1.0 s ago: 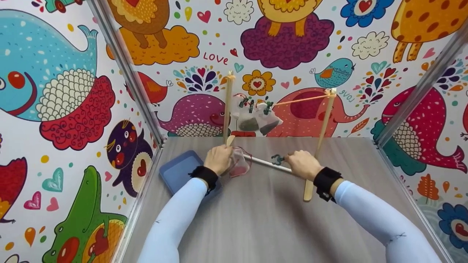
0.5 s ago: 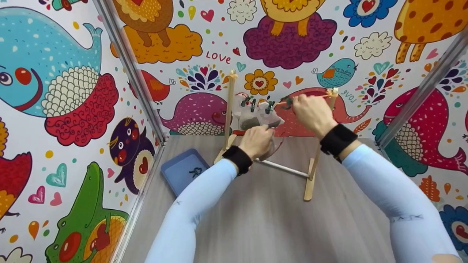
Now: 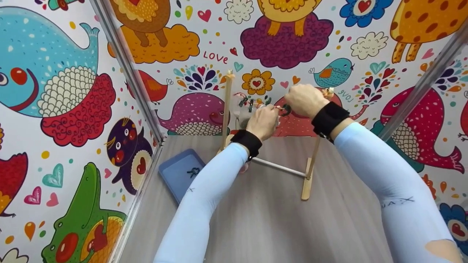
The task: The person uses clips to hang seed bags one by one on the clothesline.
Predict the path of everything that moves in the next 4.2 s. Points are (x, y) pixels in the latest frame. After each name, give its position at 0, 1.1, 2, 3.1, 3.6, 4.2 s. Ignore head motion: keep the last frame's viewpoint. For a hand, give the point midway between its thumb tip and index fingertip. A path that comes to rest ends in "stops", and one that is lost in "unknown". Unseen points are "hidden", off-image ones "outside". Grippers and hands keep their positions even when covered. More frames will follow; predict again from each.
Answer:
dark green clip: (193, 172) hidden hidden hidden (239, 154) (263, 160)
left hand: (276, 118) (254, 122) (199, 176) (204, 170) (242, 158) (259, 157)
right hand: (297, 105) (292, 116) (286, 168) (277, 176) (263, 168) (269, 169)

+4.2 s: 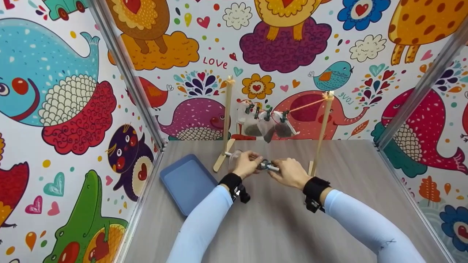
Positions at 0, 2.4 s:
mesh bag of red seeds: (236, 161) (250, 213)
dark green clip: (265, 164) (258, 157)
left hand: (260, 161) (246, 198)
right hand: (270, 174) (271, 163)

